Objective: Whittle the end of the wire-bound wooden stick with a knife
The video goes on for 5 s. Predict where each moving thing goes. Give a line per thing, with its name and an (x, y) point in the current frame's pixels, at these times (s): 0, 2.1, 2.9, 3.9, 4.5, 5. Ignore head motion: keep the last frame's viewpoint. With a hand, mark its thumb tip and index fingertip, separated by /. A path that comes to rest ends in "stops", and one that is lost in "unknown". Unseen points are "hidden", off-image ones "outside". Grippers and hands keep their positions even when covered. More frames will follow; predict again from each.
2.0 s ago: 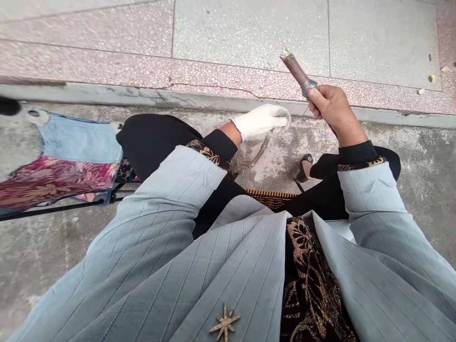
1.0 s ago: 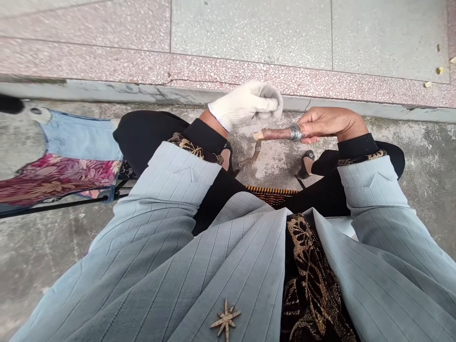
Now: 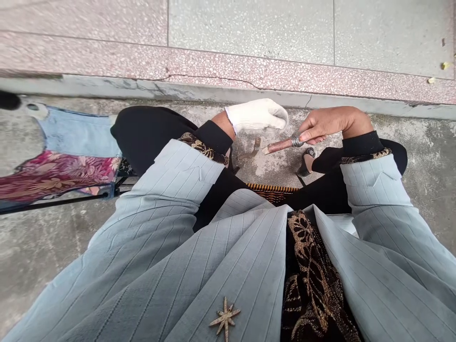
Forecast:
wire-bound wooden stick: (297, 140) (332, 71) (299, 137) (299, 130) (324, 72) (302, 124)
small curved wooden stick: (253, 153) (269, 146) (270, 153) (272, 153) (271, 143) (261, 144)
left hand: (285, 128)/(284, 129) (286, 110)/(285, 114) (285, 119)/(284, 120) (289, 108)/(282, 113) (291, 115)/(291, 120) (286, 128)/(285, 130)
right hand: (297, 142)/(313, 143) (333, 74)/(320, 92) (301, 106)/(305, 118) (297, 136)/(313, 137) (330, 69)/(321, 86) (296, 130)/(311, 127)

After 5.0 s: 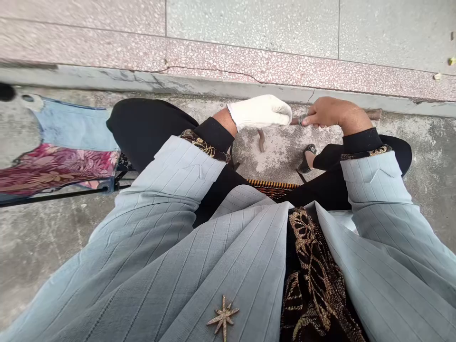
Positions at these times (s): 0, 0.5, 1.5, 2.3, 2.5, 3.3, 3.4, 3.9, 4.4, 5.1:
wire-bound wooden stick: (304, 120) (319, 79) (300, 116) (301, 137) (310, 97) (299, 137) (297, 134) (322, 69) (301, 133) (337, 57)
small curved wooden stick: (261, 140) (273, 142) (262, 137) (260, 150) (274, 143) (261, 145) (260, 151) (281, 140) (270, 147) (282, 142)
left hand: (288, 123)/(286, 126) (293, 108)/(291, 114) (288, 110)/(286, 113) (288, 119)/(287, 121) (289, 105)/(287, 110) (288, 124)/(287, 126) (291, 120)/(289, 123) (295, 125)/(293, 129) (286, 120)/(285, 122) (299, 119)/(297, 125)
right hand: (298, 126)/(313, 123) (320, 76)/(311, 92) (297, 120)/(300, 121) (301, 140)/(313, 138) (309, 98)/(312, 112) (295, 131)/(305, 130) (296, 130)/(303, 130) (314, 66)/(319, 83) (301, 137)/(317, 136) (333, 46)/(317, 69)

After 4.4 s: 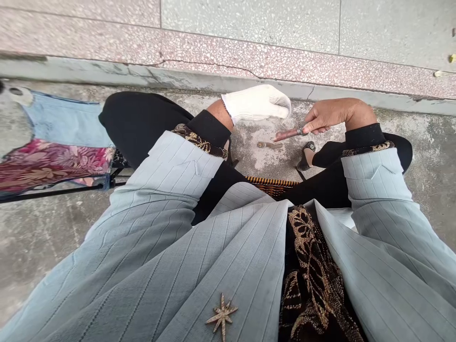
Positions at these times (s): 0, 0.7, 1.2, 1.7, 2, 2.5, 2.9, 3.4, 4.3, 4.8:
wire-bound wooden stick: (301, 130) (338, 52) (301, 127) (306, 104) (322, 71) (308, 117) (328, 64) (305, 131) (302, 127) (326, 61)
small curved wooden stick: (269, 144) (281, 140) (275, 141) (270, 141) (266, 142) (259, 145) (275, 136) (269, 154) (280, 123) (271, 125)
left hand: (286, 117)/(285, 120) (299, 116)/(297, 122) unknown
right hand: (301, 135)/(316, 134) (335, 41)/(318, 65) (300, 130)/(316, 133) (306, 109)/(309, 117) (313, 76)/(322, 89) (308, 124)/(312, 126) (325, 63)/(319, 77) (301, 117)/(300, 121) (303, 128)/(310, 128) (337, 53)/(313, 79)

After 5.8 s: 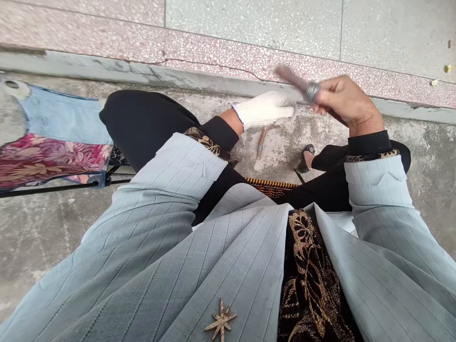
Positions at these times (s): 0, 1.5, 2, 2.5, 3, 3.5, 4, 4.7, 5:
wire-bound wooden stick: (313, 92) (305, 144) (332, 72) (295, 116) (320, 58) (339, 43) (309, 98) (316, 87) (309, 109)
small curved wooden stick: (261, 140) (260, 128) (263, 150) (263, 119) (267, 109) (266, 109) (264, 110) hidden hidden
left hand: (297, 113)/(294, 119) (281, 97)/(280, 105) (288, 127)/(285, 131) (289, 66)/(288, 76) (297, 85)/(293, 96) (302, 89)/(303, 100) (301, 88)/(299, 96) (302, 105)/(295, 114) (301, 96)/(297, 106)
right hand: (309, 98)/(310, 106) (304, 152)/(309, 151) (327, 64)/(315, 91) (293, 104)/(294, 105) (310, 61)/(313, 66) (340, 36)/(326, 57) (314, 102)/(303, 101) (306, 93)/(314, 96) (314, 115)/(305, 117)

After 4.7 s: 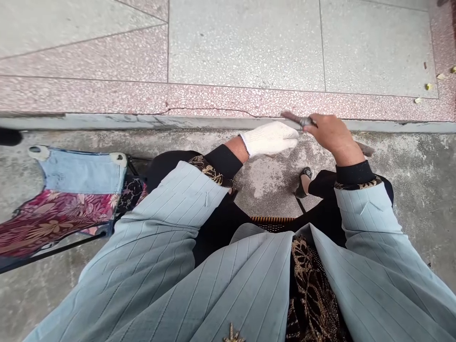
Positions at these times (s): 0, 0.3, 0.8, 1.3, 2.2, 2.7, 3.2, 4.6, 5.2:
wire-bound wooden stick: (306, 122) (301, 149) (312, 108) (317, 109) (302, 147) (323, 92) (299, 155) (336, 79) (294, 154)
small curved wooden stick: hidden hidden hidden (272, 151) (271, 175) (272, 165) (269, 172) stops
left hand: (295, 142)/(290, 149) (293, 138)/(290, 144) (295, 143)/(292, 150) (293, 126)/(293, 135) (290, 141)/(288, 146) (296, 135)/(294, 141) (293, 145)/(290, 150) (290, 136)/(288, 143) (281, 128)/(278, 134)
right hand: (298, 128)/(306, 128) (306, 156)/(299, 155) (307, 109)/(309, 112) (317, 112)/(312, 120) (301, 151)/(302, 146) (320, 91)/(315, 100) (301, 158)/(301, 155) (333, 82)/(320, 87) (297, 160)/(298, 159)

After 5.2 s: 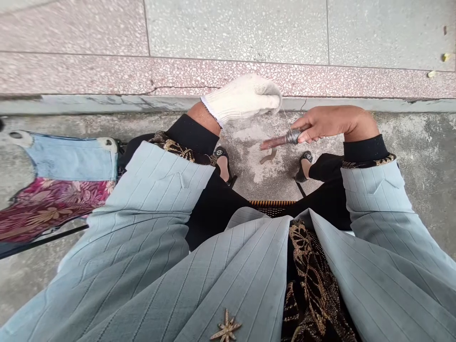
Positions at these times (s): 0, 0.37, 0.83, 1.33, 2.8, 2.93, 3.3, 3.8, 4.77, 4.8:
wire-bound wooden stick: (293, 136) (325, 53) (294, 103) (353, 30) (298, 113) (295, 133) (343, 42) (297, 124) (300, 130) (304, 115)
small curved wooden stick: (269, 157) (259, 149) (269, 148) (264, 142) (253, 155) (258, 152) (250, 134) (257, 135) (263, 131) (263, 131)
left hand: (278, 106)/(275, 113) (287, 107)/(284, 116) (284, 129)/(282, 133) (291, 116)/(290, 124) (285, 125)/(280, 130) (284, 118)/(280, 125) (292, 116)/(290, 124) (285, 115)/(282, 121) (286, 116)/(279, 122) (287, 112)/(282, 119)
right hand: (295, 142)/(297, 142) (329, 53)/(311, 65) (287, 113)/(293, 111) (350, 41)/(329, 36) (297, 121)/(301, 121) (298, 140)/(301, 141) (338, 50)/(338, 64) (300, 131)/(300, 129) (305, 136)/(298, 134) (307, 125)/(298, 123)

